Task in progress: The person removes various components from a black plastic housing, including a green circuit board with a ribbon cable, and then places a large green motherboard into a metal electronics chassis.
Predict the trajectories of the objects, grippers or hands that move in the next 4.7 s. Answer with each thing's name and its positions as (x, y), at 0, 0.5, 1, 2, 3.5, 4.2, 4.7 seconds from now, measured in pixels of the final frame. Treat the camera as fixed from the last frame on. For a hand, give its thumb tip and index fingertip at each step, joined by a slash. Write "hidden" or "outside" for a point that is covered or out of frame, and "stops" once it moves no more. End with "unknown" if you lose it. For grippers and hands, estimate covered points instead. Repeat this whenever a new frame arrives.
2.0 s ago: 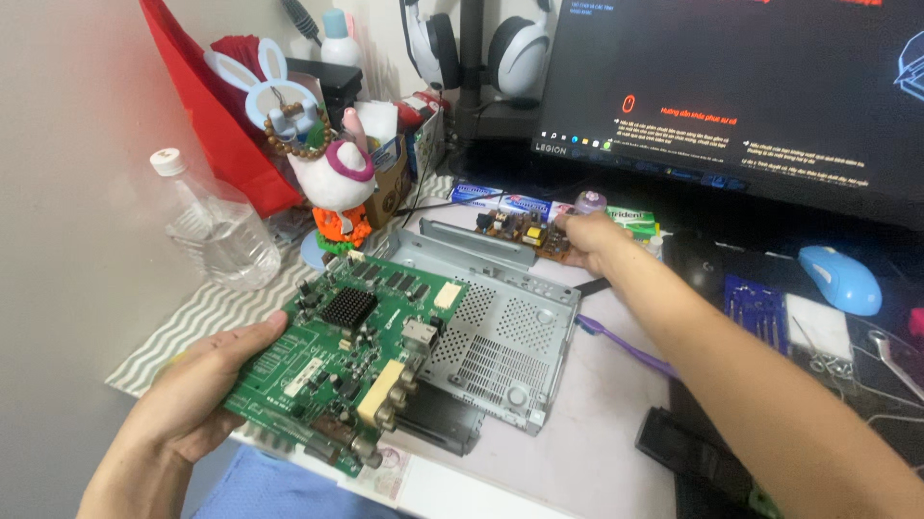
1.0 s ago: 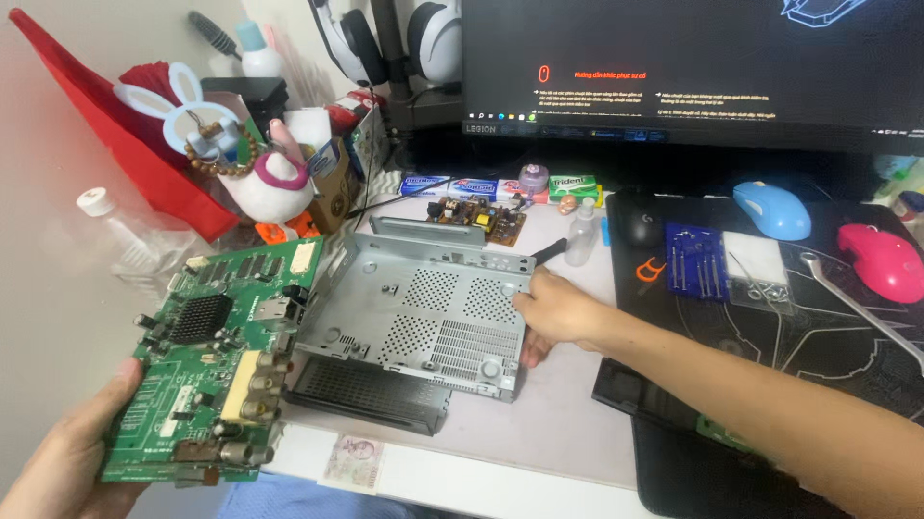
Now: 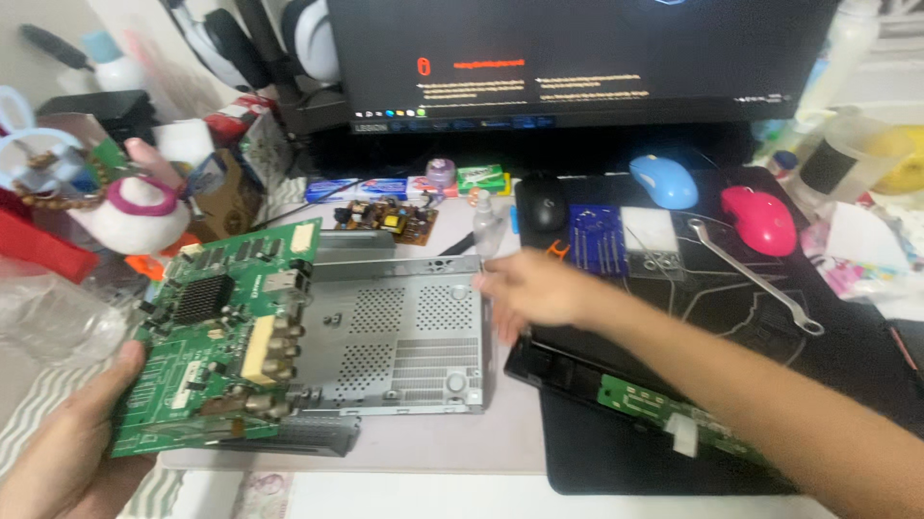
large green motherboard: (217, 339) (251, 320) (255, 329) (263, 350) (301, 358) (295, 366) (314, 364)
purple toothbrush: hidden (499, 287) (609, 278) (884, 256) stops
black plastic panel with green circuit strip: (642, 404) (642, 404) (642, 404) (670, 375) hidden (902, 332) (902, 332)
silver wrench: (754, 277) (754, 277) (754, 277) (754, 277) (741, 260) (761, 217) (761, 217)
left hand: (147, 345)/(187, 337) (178, 321)/(188, 314) unknown
right hand: (489, 284)/(472, 281) (508, 295)/(514, 290) (774, 261)/(793, 253) (725, 436)/(720, 371) (733, 283)/(768, 273) (673, 255)/(683, 239) (649, 262)/(659, 231)

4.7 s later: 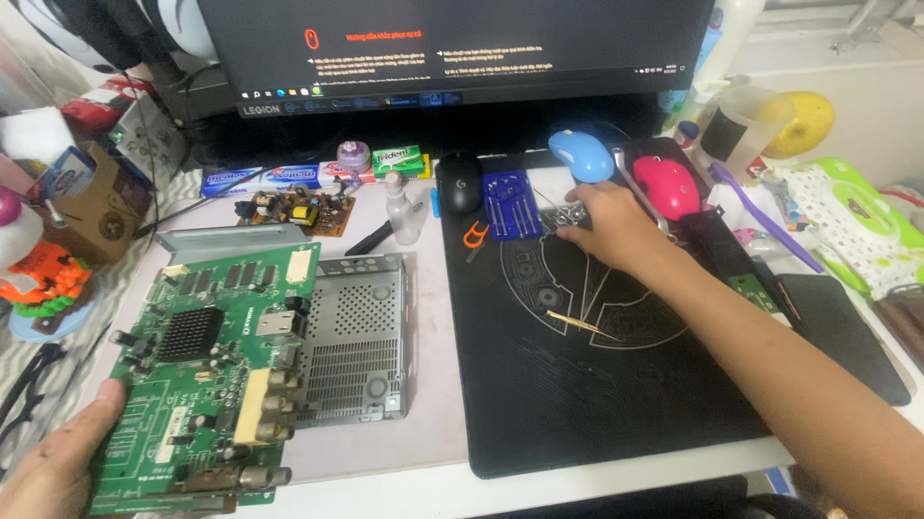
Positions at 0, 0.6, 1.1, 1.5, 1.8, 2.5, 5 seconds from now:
large green motherboard: (206, 375) (225, 368) (198, 368) (167, 378) (165, 371) (299, 365) (401, 422)
perforated metal chassis: (315, 339) (315, 339) (315, 339) (306, 341) (328, 337) (540, 365) (551, 361)
thin pale wooden stick: (573, 321) (585, 224) (557, 203) stops
left hand: (123, 382)/(131, 392) (158, 473)/(130, 369) (109, 383)/(169, 382) (73, 400)/(137, 397) (66, 382)/(118, 401) (206, 382)/(226, 388) (322, 447)/(330, 440)
right hand: (561, 234)/(570, 202) (597, 242)/(605, 243) (471, 259)/(478, 257) (393, 326)/(389, 320) (427, 318)/(413, 315) (656, 342)/(635, 315) (504, 208)/(518, 206)

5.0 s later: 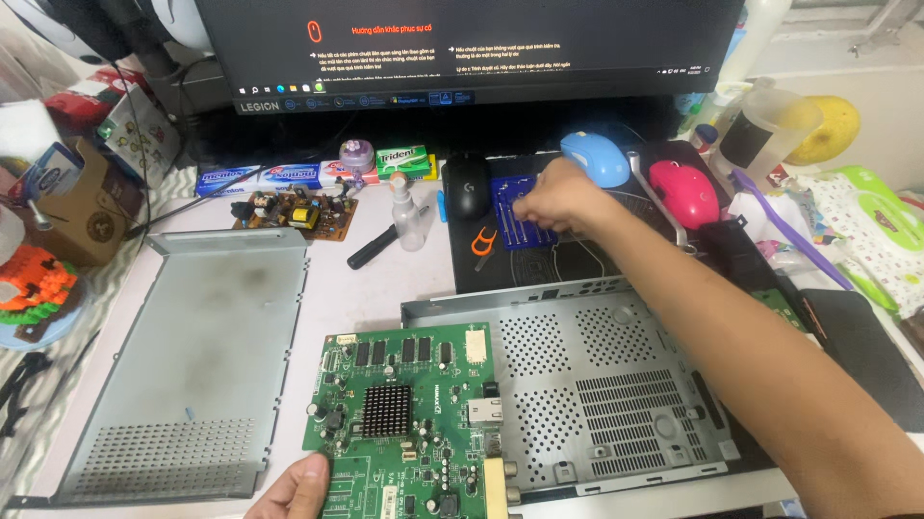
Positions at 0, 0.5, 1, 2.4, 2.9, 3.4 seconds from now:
large green motherboard: (407, 440) (416, 429) (426, 418) (451, 425) stops
right hand: (518, 217)/(534, 216) (524, 202)/(544, 216) (616, 220)/(618, 224) (519, 218)/(532, 212) (517, 220)/(535, 217) (524, 206)/(565, 201)

